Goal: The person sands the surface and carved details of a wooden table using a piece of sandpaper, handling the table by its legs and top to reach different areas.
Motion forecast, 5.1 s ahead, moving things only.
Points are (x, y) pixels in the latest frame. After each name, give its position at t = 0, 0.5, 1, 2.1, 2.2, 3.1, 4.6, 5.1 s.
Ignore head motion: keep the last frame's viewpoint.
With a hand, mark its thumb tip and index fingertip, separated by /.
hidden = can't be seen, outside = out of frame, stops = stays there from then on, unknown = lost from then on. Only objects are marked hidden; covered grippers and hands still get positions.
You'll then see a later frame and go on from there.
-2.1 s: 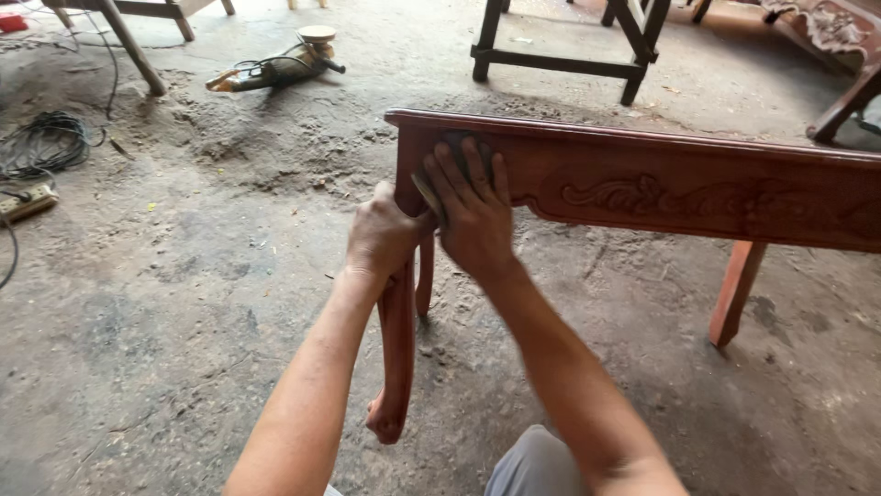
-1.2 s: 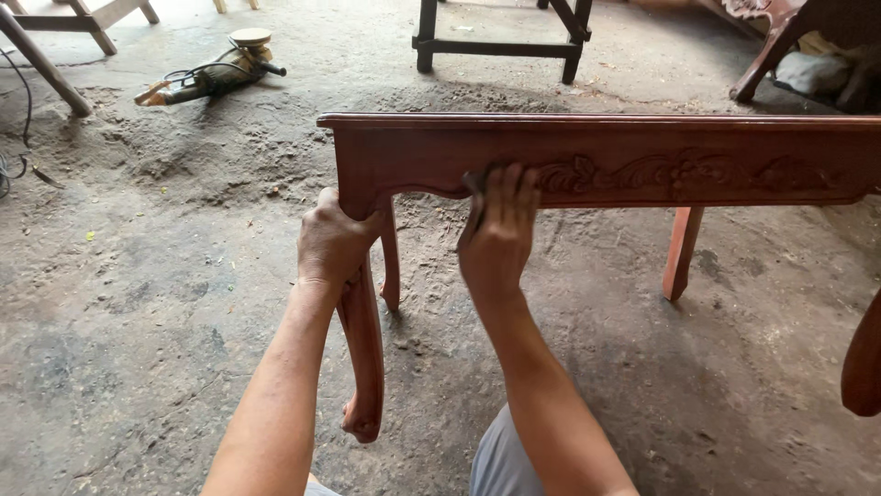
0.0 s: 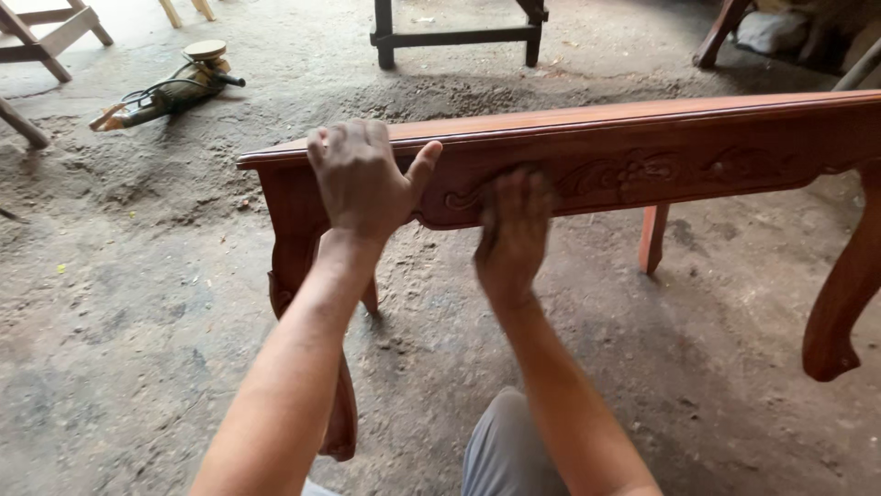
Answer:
reddish carved wooden table: (585, 172) (609, 150) (608, 157) (607, 163) (606, 160) (622, 137) (495, 188) (427, 193)
folded gray piece of sandpaper: (516, 190) (517, 155) (657, 145) (767, 157) (671, 134) (777, 106) (282, 158) (469, 127)
left hand: (430, 150)/(380, 139) (435, 128)/(394, 124) (439, 137)/(391, 136) (426, 134)/(381, 137) (429, 135)/(387, 134) (517, 115)/(474, 106) (225, 144)/(259, 154) (220, 148)/(246, 155)
right hand: (485, 204)/(495, 177) (532, 159)/(534, 143) (624, 164)/(654, 144) (745, 167)/(771, 164) (653, 137)/(696, 118) (777, 117)/(794, 93) (323, 130)/(314, 118) (454, 134)/(443, 124)

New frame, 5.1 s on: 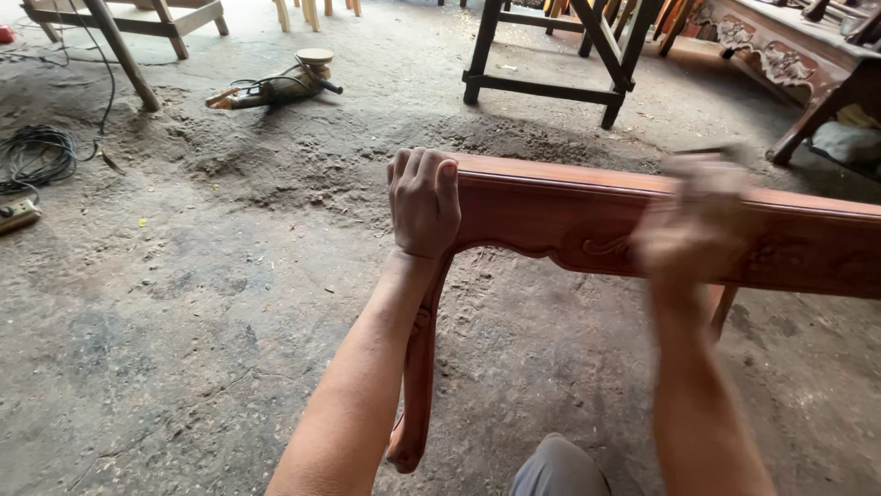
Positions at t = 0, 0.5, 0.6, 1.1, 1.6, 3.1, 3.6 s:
reddish carved wooden table: (654, 227) (729, 237) (735, 244) (727, 230) (798, 197) (738, 205) (731, 215)
folded gray piece of sandpaper: (705, 165) (719, 179) (712, 192) outside (752, 132) outside outside
left hand: (448, 160)/(449, 167) (460, 157)/(460, 170) (469, 157)/(461, 175) (424, 154)/(414, 174) (709, 132)/(673, 146) (649, 168)/(620, 173) (638, 173)/(612, 171)
right hand: (682, 171)/(671, 159) (695, 202)/(708, 165) (694, 193)/(690, 171) (879, 205)/outside (713, 169)/(708, 147) outside outside

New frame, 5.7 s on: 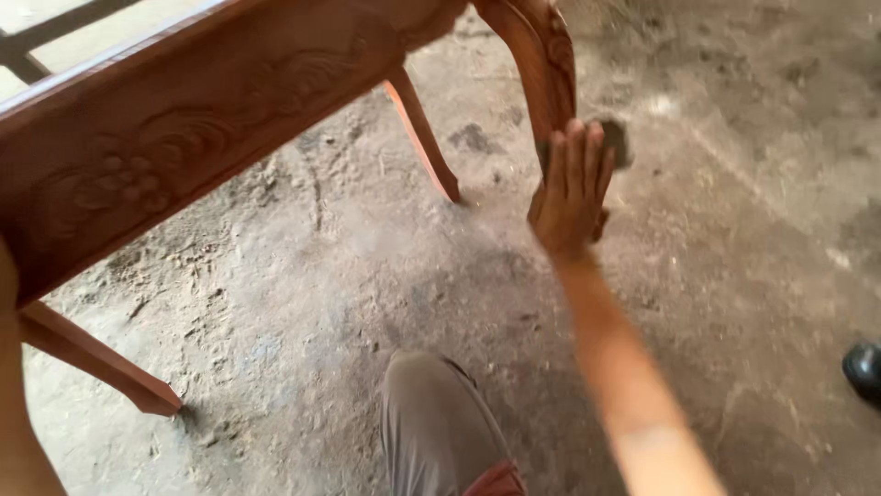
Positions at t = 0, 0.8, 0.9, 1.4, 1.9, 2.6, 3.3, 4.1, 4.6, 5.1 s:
reddish carved wooden table: (207, 138) (175, 129) (143, 173) (117, 348) (155, 386) (221, 349) (210, 379) (123, 472) (115, 481) (102, 491)
folded gray piece of sandpaper: (595, 145) (149, 178) (251, 135) (364, 317) (378, 341) (279, 457) (251, 397) outside outside outside
left hand: (68, 128)/(56, 148) outside outside (139, 350)/(111, 339) (192, 467)/(172, 450) outside outside outside outside outside
right hand: (545, 165)/(549, 126) (186, 241)/(130, 227) (241, 227)/(208, 208) (370, 312)/(375, 306) (377, 307)/(375, 299) (285, 424)/(295, 417) (266, 425)/(229, 419) outside outside outside

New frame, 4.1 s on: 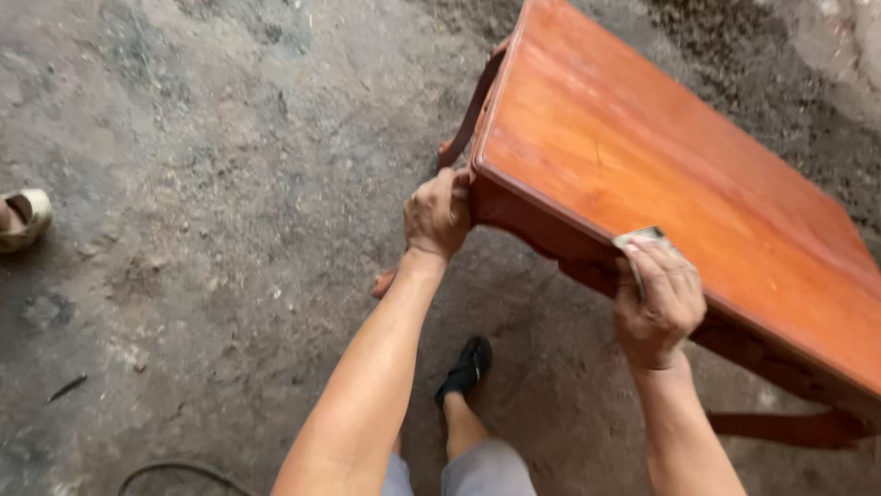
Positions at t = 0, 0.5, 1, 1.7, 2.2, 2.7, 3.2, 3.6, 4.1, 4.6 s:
reddish carved wooden table: (668, 200) (659, 196) (660, 193) (652, 179) (652, 188) (656, 179) (656, 192) (658, 210) (641, 266) (595, 325)
folded gray piece of sandpaper: (640, 248) (567, 206) (567, 198) (549, 194) (533, 177) (527, 179) (550, 201) (558, 224) (476, 333) (473, 309)
left hand: (464, 173)/(459, 187) (466, 175)/(456, 195) (465, 174)/(457, 195) (464, 175)/(460, 194) (473, 175)/(464, 197) (473, 176)/(464, 196) (463, 181)/(458, 200) (445, 210)/(453, 216) (422, 307)/(406, 324) (366, 399)/(350, 410)
right hand: (622, 251)/(628, 243) (550, 210)/(560, 206) (540, 185)/(555, 191) (525, 196)/(530, 188) (503, 174)/(515, 170) (500, 179)/(514, 177) (515, 196)/(536, 198) (539, 218)/(549, 218) (475, 329)/(479, 322) (475, 312)/(479, 309)

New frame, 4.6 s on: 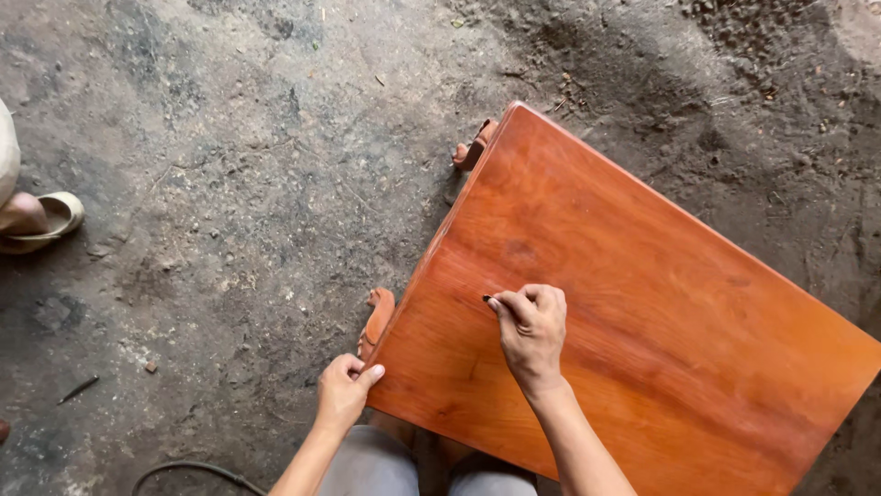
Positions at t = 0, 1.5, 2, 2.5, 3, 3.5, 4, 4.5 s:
reddish carved wooden table: (606, 324) (589, 255) stops
folded gray piece of sandpaper: (493, 300) (422, 218) (432, 195) (414, 220) (413, 247) (475, 123) (488, 119) (494, 109)
left hand: (380, 369)/(365, 378) (433, 212)/(426, 216) (441, 193)/(434, 201) (427, 214)/(420, 218) (426, 242)/(419, 247) (491, 122)/(484, 123) (502, 116)/(492, 122) (506, 107)/(484, 121)
right hand: (494, 303)/(499, 301) (481, 198)/(511, 168) (482, 199)/(510, 167) (485, 196)/(514, 165) (473, 232)/(503, 200) (472, 241)/(503, 208) (477, 240)/(507, 210) (481, 231)/(512, 200)

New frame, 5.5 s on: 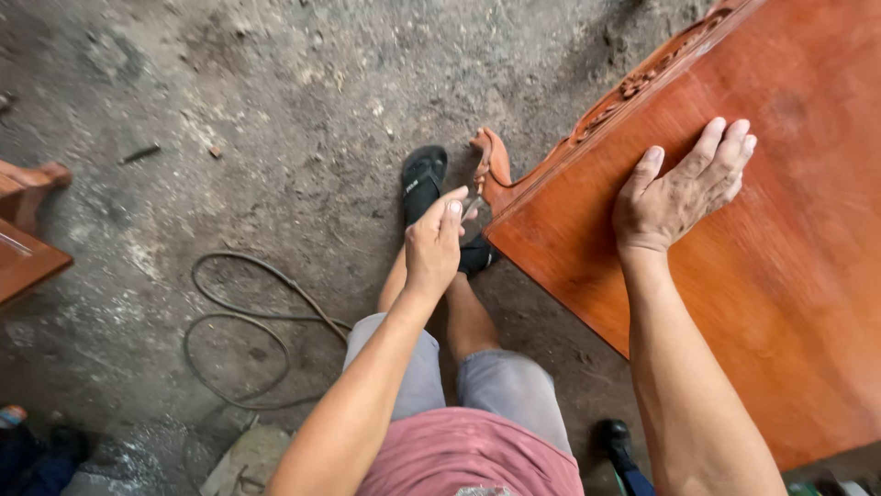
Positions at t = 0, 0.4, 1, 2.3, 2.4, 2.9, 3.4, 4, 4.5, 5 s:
folded gray piece of sandpaper: (472, 218) (510, 202) (706, 42) outside outside (445, 215) (527, 205) (490, 201) (488, 216) (555, 201)
left hand: (458, 208)/(465, 193) (522, 201)/(518, 191) (721, 40)/(707, 47) outside outside (459, 194)/(455, 190) (535, 262)/(524, 191) (504, 200)/(510, 186) (487, 234)/(482, 204) (536, 216)/(569, 178)
right hand: (657, 150)/(723, 118) (654, 159)/(724, 131) (648, 163)/(718, 135) (648, 170)/(718, 146) (643, 168)/(716, 149) (641, 171)/(710, 142) (632, 167)/(697, 137) (629, 156)/(693, 124) (638, 159)/(696, 123) (652, 185)/(711, 158)

